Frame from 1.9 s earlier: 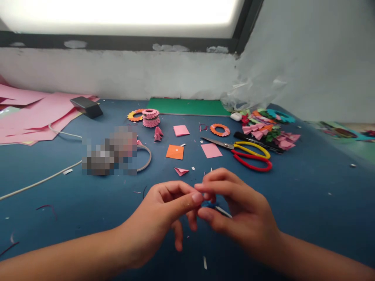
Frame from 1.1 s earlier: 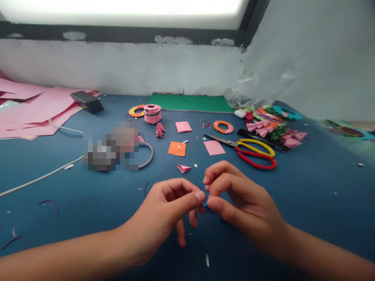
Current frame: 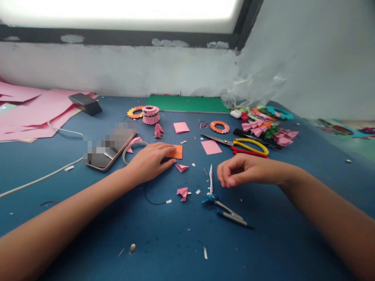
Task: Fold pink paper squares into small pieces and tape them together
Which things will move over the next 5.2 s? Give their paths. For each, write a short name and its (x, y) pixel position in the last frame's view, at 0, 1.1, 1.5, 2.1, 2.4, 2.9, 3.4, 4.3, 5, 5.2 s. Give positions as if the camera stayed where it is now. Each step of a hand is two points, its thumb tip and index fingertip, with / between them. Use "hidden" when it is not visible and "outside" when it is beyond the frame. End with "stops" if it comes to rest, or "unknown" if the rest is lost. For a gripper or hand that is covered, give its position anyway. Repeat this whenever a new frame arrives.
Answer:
small folded pink paper square: (182, 168) (176, 160) (181, 157) (181, 164) (181, 164) (181, 164) (180, 168) stops
left hand: (175, 160)/(178, 150) (176, 158)/(179, 161) (181, 157)/(182, 160) (177, 160)/(180, 160) (176, 160)/(179, 161) (176, 163)/(177, 165) (174, 165)/(175, 168) (171, 167)/(174, 173) (174, 171)/(174, 173) (175, 171)/(172, 174)
right hand: (228, 185)/(232, 191) (180, 161)/(180, 161) (181, 158)/(183, 160) (185, 162)/(181, 162) (186, 162)/(180, 161) (183, 162)/(183, 162) (182, 166)/(179, 168) (185, 168)/(180, 170) (184, 168)/(179, 169) (184, 168)/(177, 169)

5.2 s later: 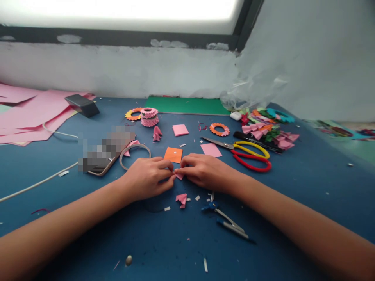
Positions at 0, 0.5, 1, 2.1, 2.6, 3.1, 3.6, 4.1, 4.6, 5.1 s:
left hand: (173, 177)/(171, 180) (176, 179)/(176, 175) (177, 175)/(177, 178) (173, 176)/(178, 178) (173, 183)/(176, 178) (173, 182)/(179, 177) (171, 182)/(174, 181) (173, 188)/(178, 180) (173, 190)/(180, 179) (174, 186)/(176, 183)
right hand: (183, 174)/(176, 175) (190, 174)/(183, 172) (186, 176)/(181, 177) (181, 171)/(181, 173) stops

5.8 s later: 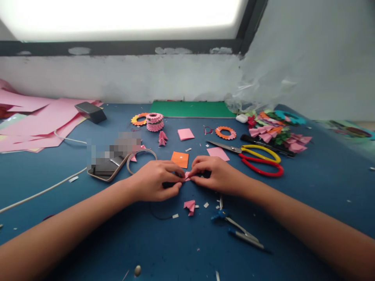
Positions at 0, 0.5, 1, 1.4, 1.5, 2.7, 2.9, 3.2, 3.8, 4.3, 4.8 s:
thin tape roll: (142, 162) (149, 157) (154, 159) stops
left hand: (180, 184)/(186, 187) (185, 173)/(189, 168) (185, 176)/(188, 176) (182, 181)/(185, 182) (182, 181)/(184, 183) (175, 181)/(178, 183) (179, 182)/(180, 183) (180, 184)/(180, 186) (182, 188)/(180, 187) (184, 187)/(181, 181) (186, 189)/(186, 189)
right hand: (194, 178)/(188, 179) (193, 177)/(186, 179) (190, 184)/(188, 185) (192, 179)/(184, 179) (191, 179)/(184, 181) (192, 181)/(188, 183) (192, 182)/(188, 182) (192, 182)/(189, 184) (198, 181)/(195, 183) (195, 180)/(196, 181) (194, 182)/(187, 180)

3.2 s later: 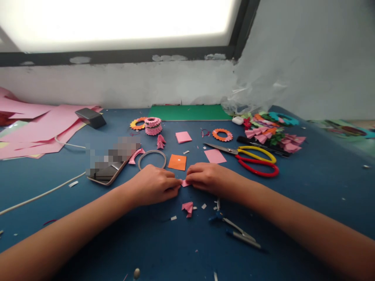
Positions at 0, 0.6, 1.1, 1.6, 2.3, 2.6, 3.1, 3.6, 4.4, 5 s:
left hand: (178, 186)/(178, 188) (180, 190)/(178, 189) (182, 188)/(179, 183) (184, 191)/(184, 190) (186, 198)/(184, 197) (186, 199)/(189, 193) (184, 195)/(189, 192) (179, 196)/(191, 194) (182, 202)/(191, 192) (183, 207)/(191, 193)
right hand: (189, 183)/(187, 185) (195, 183)/(193, 184) (193, 181)/(194, 183) (192, 183)/(185, 182) (194, 182)/(186, 187) (196, 185)/(190, 188) (198, 186)/(195, 189) (192, 183)/(193, 183) stops

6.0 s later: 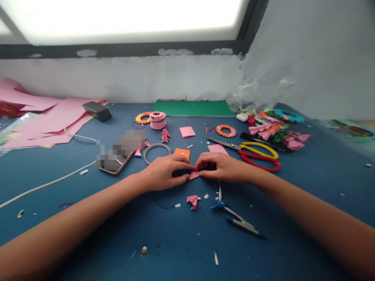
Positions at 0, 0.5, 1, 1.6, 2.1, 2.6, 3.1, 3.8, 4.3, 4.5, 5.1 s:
small folded pink paper square: (195, 174) (192, 176) (191, 171) (192, 169) (190, 173) (190, 172) (191, 162) (191, 163) (192, 162) (191, 164) (191, 167)
left hand: (188, 176)/(195, 173) (188, 178)/(193, 175) (187, 175)/(190, 174) (186, 172)/(188, 174) (186, 173)/(191, 175) (186, 172)/(191, 170) (189, 166)/(189, 162) (192, 165)/(190, 161) (194, 165)/(191, 165) (193, 167)/(190, 166) (189, 171)/(189, 172)
right hand: (199, 174)/(196, 172) (197, 177)/(195, 179) (198, 176)/(194, 177) (199, 173)/(196, 174) (196, 176)/(190, 177) (195, 174)/(192, 169) (195, 168)/(196, 162) (195, 165)/(197, 160) (194, 163)/(194, 158) (193, 165)/(192, 164) (194, 176)/(191, 169)

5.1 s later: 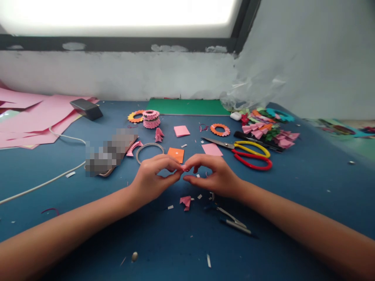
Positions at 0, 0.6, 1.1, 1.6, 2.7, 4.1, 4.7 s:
small folded pink paper square: (183, 168) (182, 169) (184, 165) (185, 167) (184, 165) (188, 184) (183, 192)
cluster of folded pink paper pieces: (186, 202) (186, 202) (186, 202) (186, 202) (186, 202) (178, 197) (175, 198)
left hand: (181, 172)/(181, 174) (181, 171)/(180, 172) (182, 168)/(183, 169) (183, 170)/(184, 169) (185, 171)/(187, 168) (183, 204)/(180, 204) (140, 161)/(142, 164)
right hand: (186, 177)/(183, 170) (188, 173)/(186, 173) (188, 169)/(187, 167) (187, 169)/(191, 167) (186, 169)/(183, 166) (195, 185)/(187, 187) (226, 154)/(222, 151)

